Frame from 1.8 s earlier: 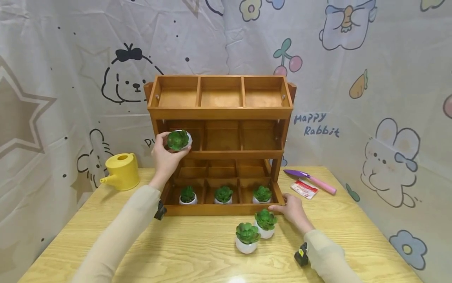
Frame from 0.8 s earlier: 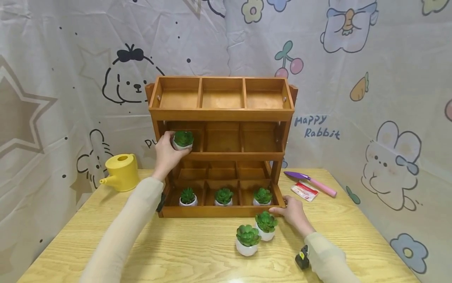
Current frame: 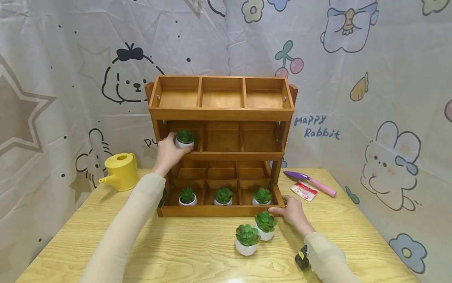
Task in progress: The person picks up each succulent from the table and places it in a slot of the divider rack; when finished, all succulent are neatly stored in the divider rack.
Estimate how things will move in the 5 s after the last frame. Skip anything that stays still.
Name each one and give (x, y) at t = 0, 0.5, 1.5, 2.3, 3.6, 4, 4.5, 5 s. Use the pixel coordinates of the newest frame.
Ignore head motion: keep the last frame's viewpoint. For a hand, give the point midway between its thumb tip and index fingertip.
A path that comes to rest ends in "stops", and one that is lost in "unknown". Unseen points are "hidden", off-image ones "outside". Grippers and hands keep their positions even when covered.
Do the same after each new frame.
succulent in white pot: (247, 239) (247, 239) (247, 239) (247, 239) (247, 239) (248, 240) (248, 238) (243, 226)
left hand: (186, 141) (185, 141) (184, 136) (244, 206) (247, 239) (248, 239) (250, 238) (245, 226)

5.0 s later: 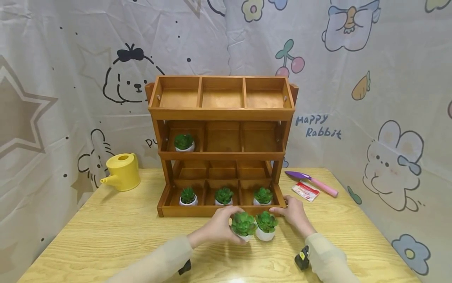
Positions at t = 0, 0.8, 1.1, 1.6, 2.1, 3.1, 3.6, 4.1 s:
succulent in white pot: (244, 226) (228, 177) (224, 166) (224, 150) (226, 140) stops
left hand: (246, 227) (230, 176) (227, 165) (227, 149) (229, 140) stops

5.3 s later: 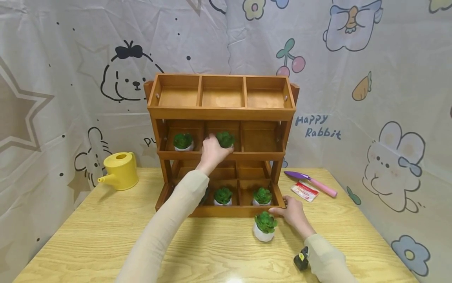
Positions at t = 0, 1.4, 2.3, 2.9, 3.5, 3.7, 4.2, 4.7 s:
succulent in white pot: (265, 226) (265, 226) (266, 225) (267, 228) (266, 218) (264, 204) (260, 175) (259, 152)
left hand: (224, 144) (263, 215) (265, 225) (268, 227) (268, 216) (265, 202) (260, 174) (261, 151)

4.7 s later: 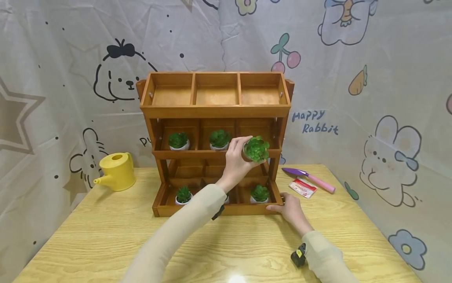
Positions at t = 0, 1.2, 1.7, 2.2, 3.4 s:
succulent in white pot: (255, 150) (257, 141) (260, 139) stops
left hand: (257, 149) (256, 138) (259, 138) (259, 140) (259, 142)

